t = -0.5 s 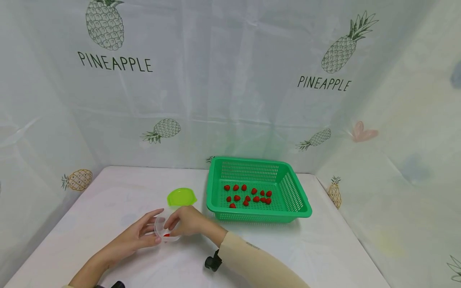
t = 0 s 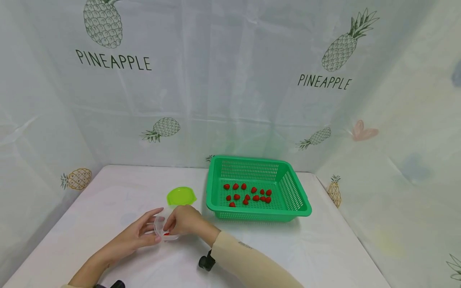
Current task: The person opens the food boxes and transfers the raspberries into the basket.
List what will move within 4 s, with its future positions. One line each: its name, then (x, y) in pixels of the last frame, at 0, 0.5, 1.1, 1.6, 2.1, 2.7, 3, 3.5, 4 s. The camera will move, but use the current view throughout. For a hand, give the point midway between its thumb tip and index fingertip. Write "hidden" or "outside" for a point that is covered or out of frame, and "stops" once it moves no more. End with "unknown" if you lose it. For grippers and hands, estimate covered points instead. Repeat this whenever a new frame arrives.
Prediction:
red raspberry: (166, 234) (166, 233) (166, 230) (169, 219) (180, 201) (240, 188) (251, 190) (256, 197) (257, 201)
right hand: (166, 237) (165, 237) (165, 235) (168, 223) (179, 205) (241, 192) (253, 194) (259, 200) (260, 204)

